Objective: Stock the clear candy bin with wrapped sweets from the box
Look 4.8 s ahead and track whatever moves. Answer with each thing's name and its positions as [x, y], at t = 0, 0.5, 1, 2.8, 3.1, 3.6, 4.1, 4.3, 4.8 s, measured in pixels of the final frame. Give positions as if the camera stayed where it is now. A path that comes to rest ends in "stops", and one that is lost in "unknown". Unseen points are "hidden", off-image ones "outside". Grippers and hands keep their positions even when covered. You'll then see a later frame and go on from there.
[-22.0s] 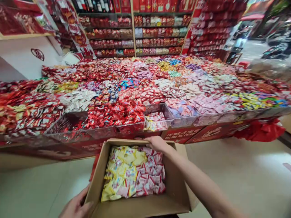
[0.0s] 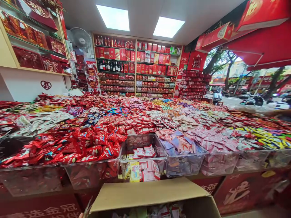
yellow wrapped sweet: hidden hidden hidden [128, 151] [128, 150] [128, 140] [129, 141] [130, 142] [130, 139]

